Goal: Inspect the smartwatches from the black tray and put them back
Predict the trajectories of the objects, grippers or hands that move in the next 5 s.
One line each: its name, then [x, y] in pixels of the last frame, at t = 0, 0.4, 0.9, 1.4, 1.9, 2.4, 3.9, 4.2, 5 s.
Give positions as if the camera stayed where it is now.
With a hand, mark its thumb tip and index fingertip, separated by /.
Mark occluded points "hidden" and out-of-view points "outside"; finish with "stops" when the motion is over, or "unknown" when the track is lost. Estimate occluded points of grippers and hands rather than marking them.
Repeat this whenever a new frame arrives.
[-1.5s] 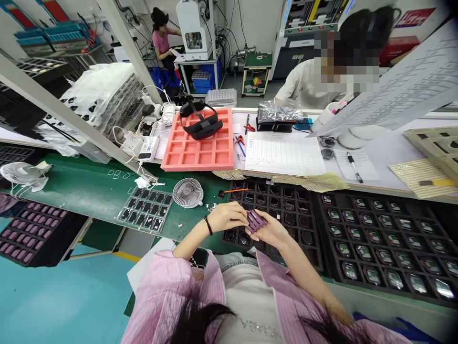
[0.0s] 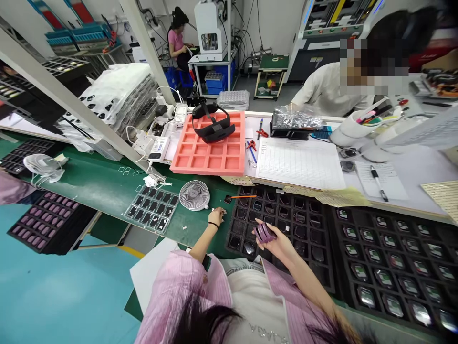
stack of purple smartwatches: [265, 232] [266, 219] [268, 218] [265, 214] [265, 223] [265, 221] [273, 215] [276, 217] [286, 239]
left hand: [222, 214]/[225, 212] [249, 212]/[249, 208] [261, 215]/[261, 210] [262, 221]/[261, 207] [224, 215]/[225, 213] [227, 211]/[230, 211] [273, 229]/[269, 210] [269, 226]/[281, 209] [292, 252]/[297, 229]
right hand: [265, 223]/[256, 219] [270, 211]/[263, 200] [269, 212]/[267, 198] [268, 212]/[268, 199] [267, 217]/[265, 208] [268, 214]/[265, 206] unknown

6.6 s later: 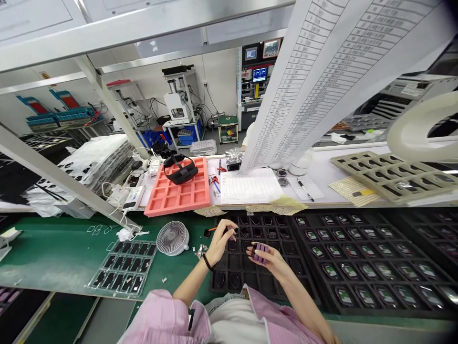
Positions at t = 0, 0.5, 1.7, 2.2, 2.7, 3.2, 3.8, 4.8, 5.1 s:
stack of purple smartwatches: [261, 253] [260, 259] [254, 255] [252, 254] [256, 257] [256, 259] hidden hidden hidden
purple smartwatch: [233, 234] [222, 255] stops
left hand: [233, 231]/[237, 231] [223, 256]/[227, 256] [224, 261]/[229, 259] [226, 263]/[229, 256] [260, 268]/[259, 250] [250, 267]/[250, 255] [234, 266]/[237, 258] [219, 283]/[226, 272] [237, 283]/[236, 272]
right hand: [256, 251]/[253, 244] [255, 257]/[254, 251] [248, 254]/[248, 248] [247, 252]/[246, 248] [255, 251]/[253, 255] [263, 256]/[260, 254] [255, 269]/[251, 255] [278, 284]/[276, 269] [278, 284]/[276, 270]

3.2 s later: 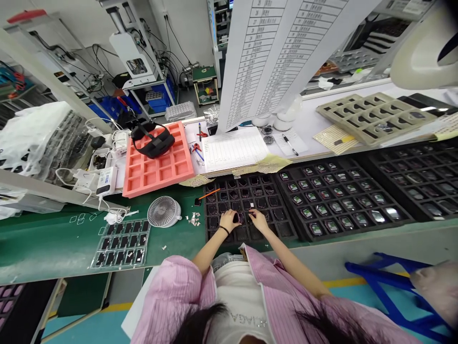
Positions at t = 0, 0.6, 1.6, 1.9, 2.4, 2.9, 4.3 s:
left hand: [239, 224]/[238, 215] [224, 226]/[227, 220] [213, 242]/[218, 233] [229, 239]/[227, 231] [235, 235]/[235, 226] [264, 219]/[270, 216] [248, 218]/[242, 205]
right hand: [249, 213]/[247, 212] [243, 225]/[239, 215] [263, 232]/[261, 221] [263, 232]/[261, 222] [268, 232]/[265, 222] [289, 239]/[286, 229] [249, 211]/[241, 209]

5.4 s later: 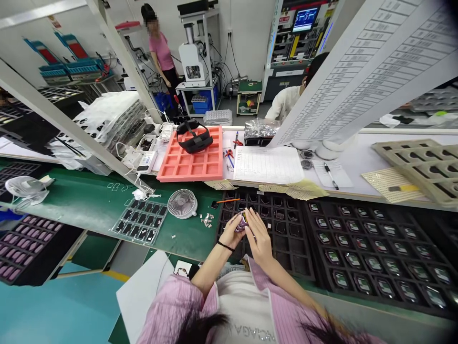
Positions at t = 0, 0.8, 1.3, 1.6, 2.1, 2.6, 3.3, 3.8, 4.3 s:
stack of purple smartwatches: [241, 225] [242, 233] [246, 233] [247, 232] [247, 222] [246, 222] [241, 237] [247, 234] [253, 230]
left hand: [242, 215]/[244, 214] [244, 245]/[244, 221] [210, 214]/[208, 212] [209, 215]/[208, 216] [222, 212]/[224, 209] [235, 228]/[237, 229] [235, 244]/[233, 239] [215, 217]/[215, 219] [219, 210]/[218, 210]
right hand: [247, 228]/[245, 213] [233, 238]/[233, 227] [246, 226]/[240, 223] [247, 225]/[241, 222] [249, 215]/[240, 213] [249, 213]/[236, 213] [241, 229]/[232, 230] [246, 227]/[238, 222] [257, 222]/[249, 215]

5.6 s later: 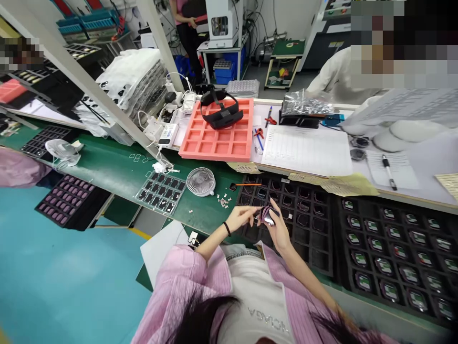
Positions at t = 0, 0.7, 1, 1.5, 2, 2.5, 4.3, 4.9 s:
stack of purple smartwatches: [266, 216] [273, 217] [275, 210] [279, 209] [274, 212] [273, 216] [287, 202] [289, 205]
left hand: [255, 209]/[259, 209] [227, 208]/[228, 206] [247, 196]/[248, 193] [274, 200]/[276, 200] [263, 210]/[273, 206] [226, 203]/[228, 201] [289, 210]/[288, 196] [280, 209]/[297, 195]
right hand: [270, 210]/[271, 198] [277, 211]/[276, 199] [281, 206]/[280, 193] [281, 206]/[288, 191] [275, 209]/[284, 195] [276, 211]/[278, 199] [292, 199]/[295, 185] [279, 205]/[295, 184]

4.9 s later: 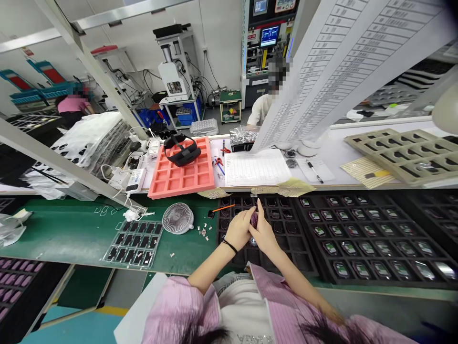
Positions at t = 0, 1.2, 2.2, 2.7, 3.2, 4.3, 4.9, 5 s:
stack of purple smartwatches: [254, 220] [253, 237] [263, 232] [283, 239] [303, 256] [282, 258] stops
purple smartwatch: hidden hidden [235, 235] [249, 231] [241, 239] [229, 250] stops
left hand: [250, 226]/[258, 209] [263, 251]/[262, 227] [236, 229]/[237, 220] [251, 228]/[253, 220] [243, 235]/[244, 232] [230, 255]/[232, 249] stops
right hand: [246, 222]/[253, 200] [250, 238]/[248, 233] [259, 229]/[256, 224] [280, 235]/[276, 229] [295, 248]/[295, 244] [274, 253]/[276, 251] stops

